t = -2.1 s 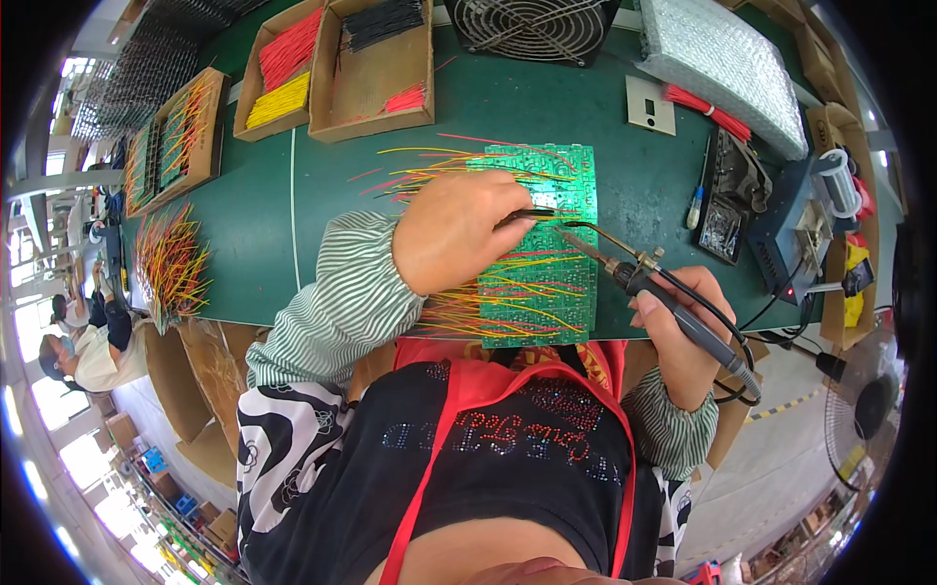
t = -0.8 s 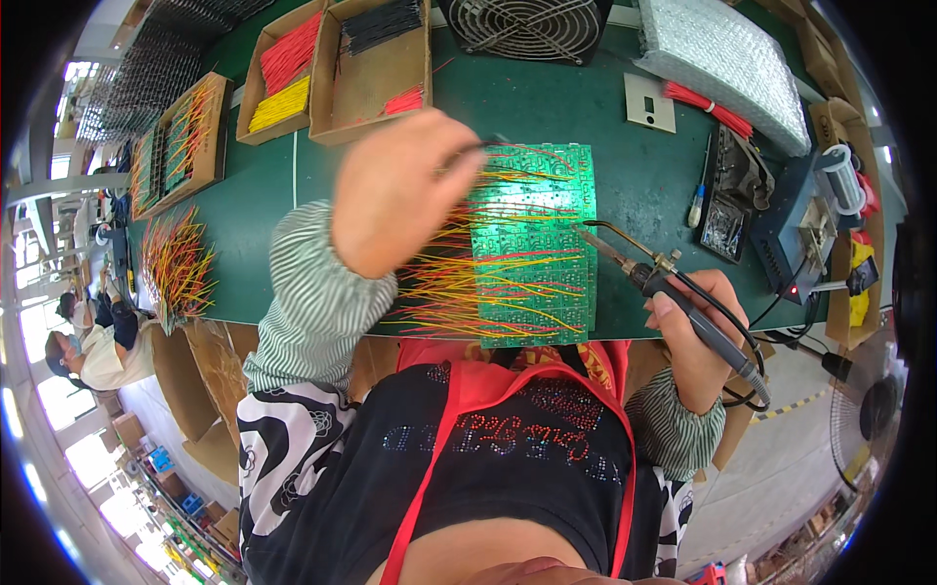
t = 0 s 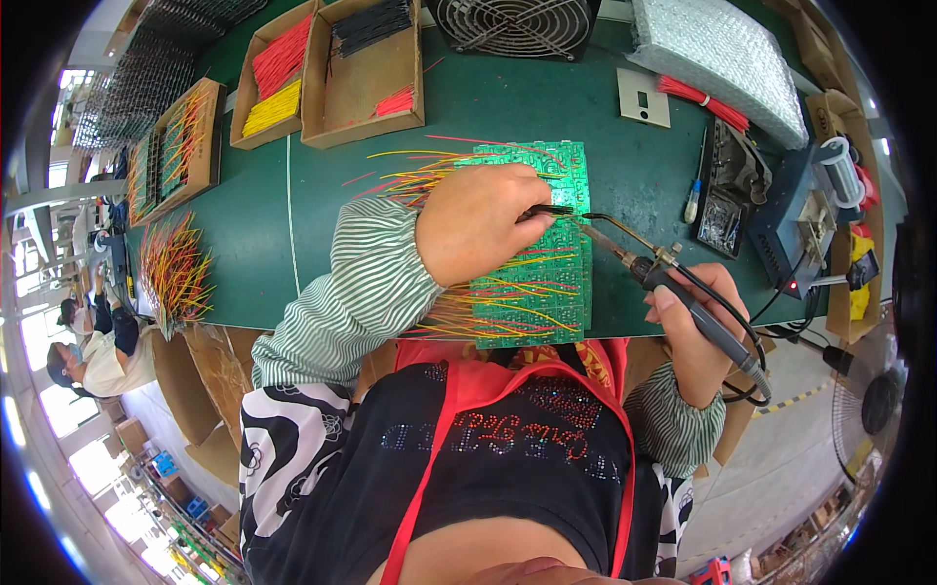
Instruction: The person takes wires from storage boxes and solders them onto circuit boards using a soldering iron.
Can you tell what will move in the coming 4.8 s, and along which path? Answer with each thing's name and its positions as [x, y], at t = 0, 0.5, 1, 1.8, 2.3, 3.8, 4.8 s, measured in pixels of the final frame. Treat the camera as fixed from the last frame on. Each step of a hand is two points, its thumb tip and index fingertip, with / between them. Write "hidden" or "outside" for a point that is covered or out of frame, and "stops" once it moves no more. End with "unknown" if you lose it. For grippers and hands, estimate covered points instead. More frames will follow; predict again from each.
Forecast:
soldering iron with solder feed tube: [678, 297] [685, 314] [667, 334] [619, 332] [603, 320] [640, 328] [639, 324]
bunch of black wires: [539, 211] [478, 204] [486, 272] [449, 252] [452, 254] [490, 251] hidden
left hand: [546, 223]/[535, 210] [479, 216]/[476, 203] [479, 282]/[480, 269] [465, 267]/[454, 253] [466, 269]/[454, 256] [496, 266]/[487, 252] unknown
right hand: [658, 292]/[670, 278] [667, 308]/[679, 297] [649, 333]/[662, 318] [588, 331]/[601, 315] [578, 321]/[591, 307] [612, 327]/[627, 314] [606, 317]/[620, 306]

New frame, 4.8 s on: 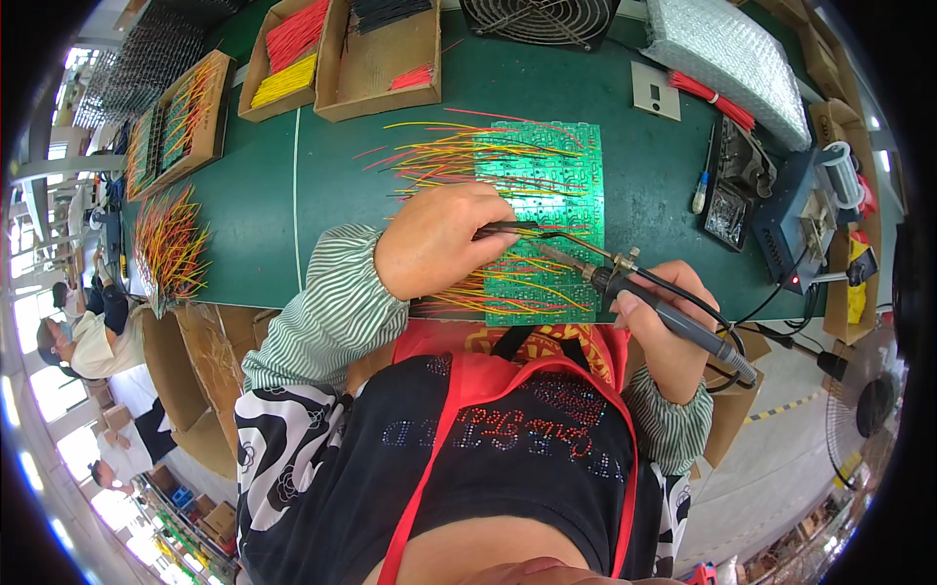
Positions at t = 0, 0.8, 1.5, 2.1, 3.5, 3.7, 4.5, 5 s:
soldering iron with solder feed tube: [651, 304] [656, 311] [649, 307] [669, 311] [669, 312] [668, 311] [679, 314] [687, 320]
bunch of black wires: hidden [503, 224] [502, 226] [507, 220] [526, 223] [524, 223] [521, 222] [447, 165]
right hand: [619, 296]/[633, 287] [629, 309]/[643, 295] [617, 304]/[632, 291] [644, 304]/[657, 294] [644, 306]/[656, 297] [643, 305]/[656, 294] [654, 310]/[668, 298] [664, 316]/[676, 305]

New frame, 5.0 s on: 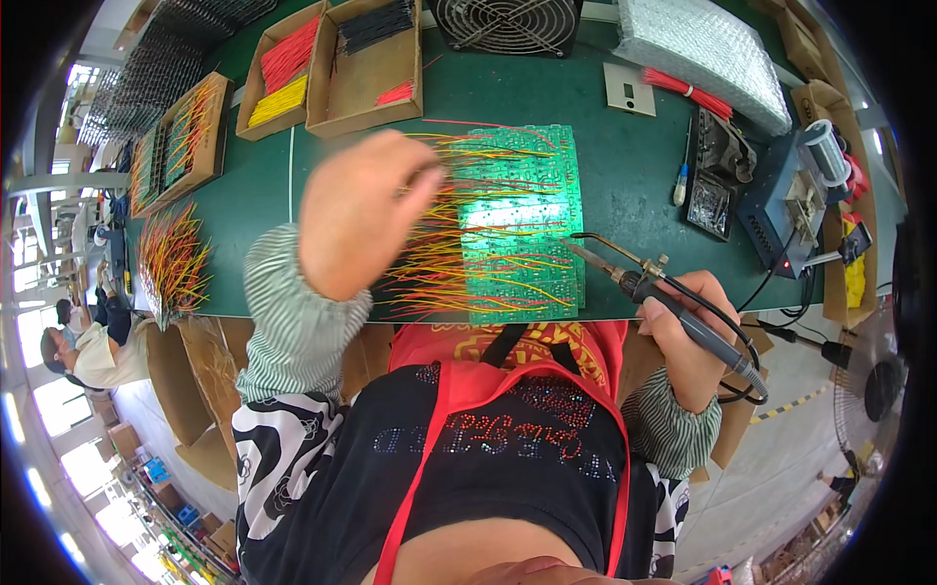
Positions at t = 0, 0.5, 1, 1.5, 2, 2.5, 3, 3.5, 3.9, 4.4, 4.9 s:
soldering iron with solder feed tube: [671, 309] [672, 308] [675, 306] [677, 327] [642, 340] [666, 338] [672, 340] [635, 343] [606, 334] [597, 328] [623, 337]
bunch of black wires: [422, 171] [536, 221] [535, 221] [429, 203] [456, 291] [524, 277] [523, 309] [450, 268] stops
left hand: [443, 183]/[432, 175] [541, 231]/[529, 220] [541, 234]/[529, 223] [454, 217]/[444, 208] [464, 299]/[460, 287] [500, 284]/[495, 273] [493, 310]/[486, 304] [458, 279]/[454, 266] [462, 278]/[454, 266] stops
right hand: [646, 306]/[659, 294] [647, 300]/[659, 291] [651, 301]/[663, 290] [653, 325]/[667, 310] [614, 337]/[629, 324] [643, 338]/[659, 322] [648, 339]/[664, 324] [607, 343]/[621, 327] [581, 334]/[592, 322] [572, 330]/[584, 316] [594, 337]/[609, 323]

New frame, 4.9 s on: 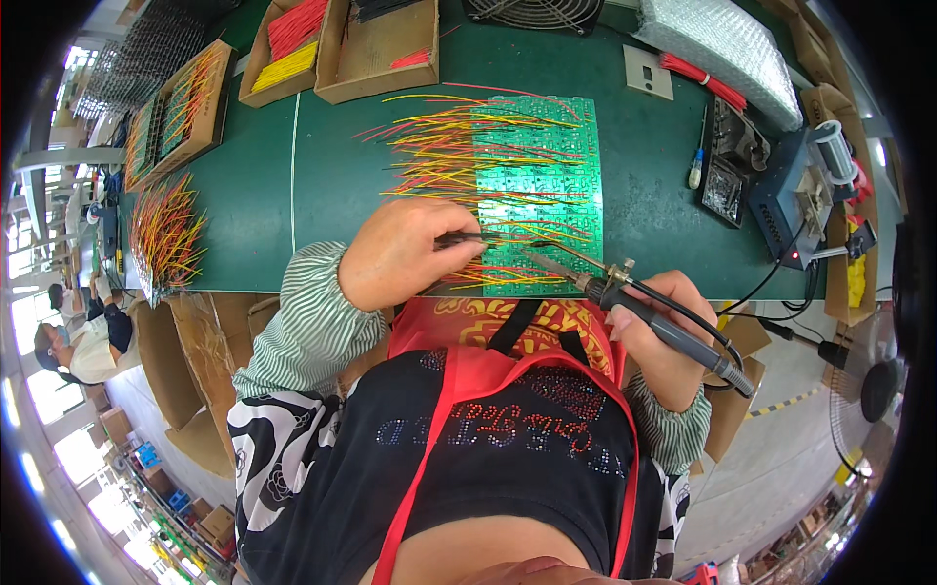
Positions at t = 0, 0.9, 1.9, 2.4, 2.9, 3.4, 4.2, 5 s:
soldering iron with solder feed tube: [644, 314] [660, 316] [647, 319] [629, 314] [620, 309] [642, 315] [648, 315] [663, 320]
bunch of black wires: [458, 237] [369, 207] [437, 235] [462, 232] [462, 234] [460, 234] [497, 236] [484, 226]
left hand: [473, 250]/[464, 240] [340, 214]/[341, 211] [453, 240]/[442, 226] [481, 248]/[468, 235] [481, 251]/[468, 238] [482, 251]/[468, 241] [510, 250]/[500, 235] [495, 234]/[488, 223]
right hand: [615, 313]/[630, 300] [633, 313]/[647, 299] [621, 320]/[635, 305] [599, 314]/[614, 299] [593, 310]/[608, 295] [615, 314]/[632, 299] [620, 311]/[635, 299] [641, 320]/[653, 305]

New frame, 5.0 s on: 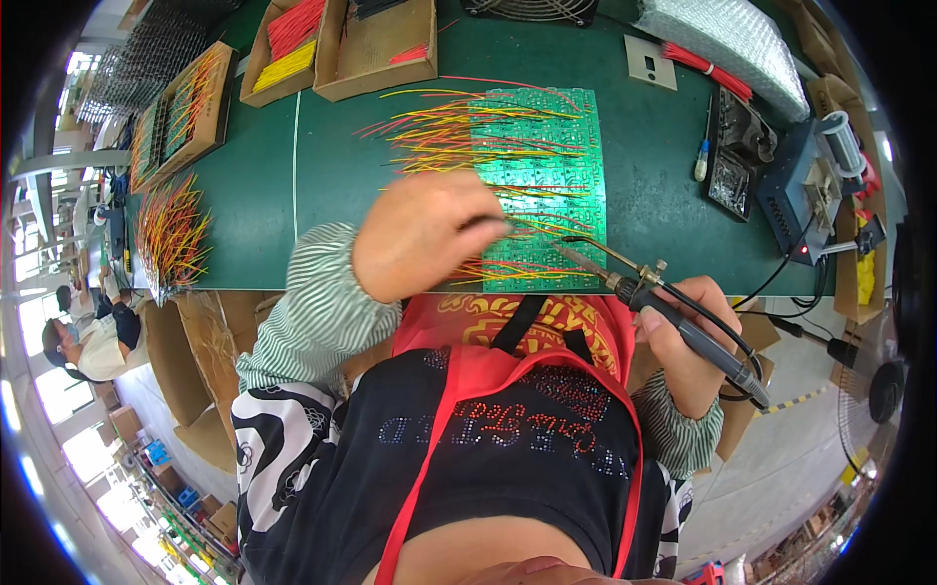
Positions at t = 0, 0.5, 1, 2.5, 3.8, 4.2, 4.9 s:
soldering iron with solder feed tube: [668, 316] [676, 316] [677, 314] [692, 318] [697, 332] [696, 346] [689, 343]
bunch of black wires: [483, 221] [535, 232] [533, 232] [550, 231] [512, 197] [540, 237] [539, 252]
left hand: [494, 228]/[487, 218] [533, 243]/[528, 232] [537, 244]/[528, 232] [563, 241]/[554, 232] [526, 234]/[522, 219] [555, 278]/[548, 262] [547, 291]/[547, 275]
right hand: [645, 316]/[658, 301] [651, 313]/[665, 300] [652, 310]/[666, 297] [671, 316]/[683, 303] [679, 324]/[687, 311] [675, 340]/[682, 323] [665, 339]/[671, 321]

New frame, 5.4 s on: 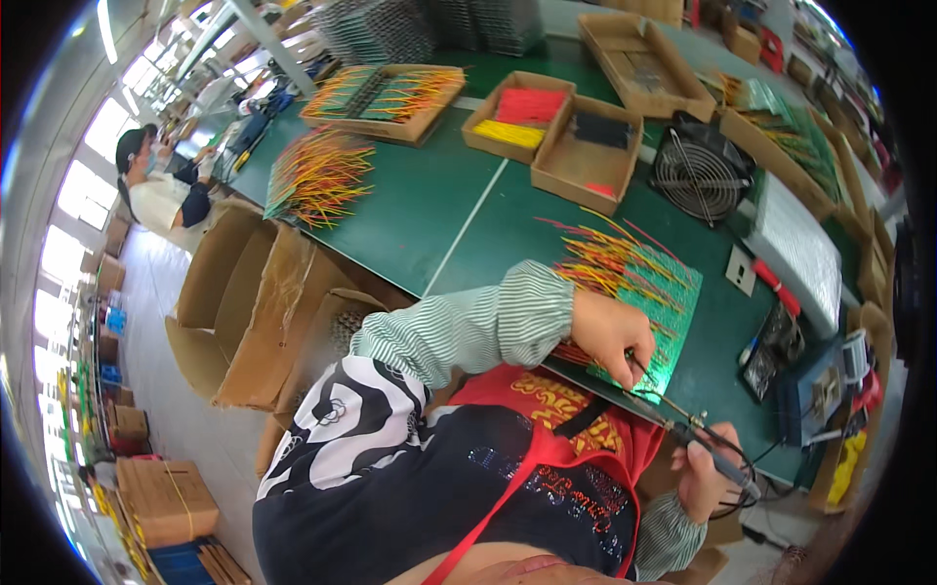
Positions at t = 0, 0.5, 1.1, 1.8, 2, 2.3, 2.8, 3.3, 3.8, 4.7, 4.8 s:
soldering iron with solder feed tube: [707, 450] [710, 441] [711, 438] [719, 437] [719, 437] [719, 439] [722, 433] [734, 429] [755, 416] [735, 432] [729, 438]
bunch of black wires: [638, 366] [634, 356] [623, 343] [623, 342] [625, 341] [624, 341] [630, 334] [608, 253] [620, 47] hidden hidden
left hand: [623, 390]/[624, 381] [616, 379]/[615, 367] [616, 366]/[617, 360] [622, 364]/[618, 355] [625, 364]/[619, 354] [624, 364]/[619, 354] [630, 354]/[624, 345] [614, 270]/[603, 261] [625, 39]/[612, 45] [633, 320]/[630, 311] [633, 327]/[631, 318]
right hand: [695, 443]/[702, 440] [699, 435]/[704, 429] [700, 430]/[706, 421] [710, 427]/[713, 420] [709, 428]/[714, 419] [710, 429]/[716, 420] [712, 424]/[718, 417] [731, 419]/[738, 416] [735, 415]/[743, 404] [724, 424]/[737, 416] [717, 429]/[730, 423]

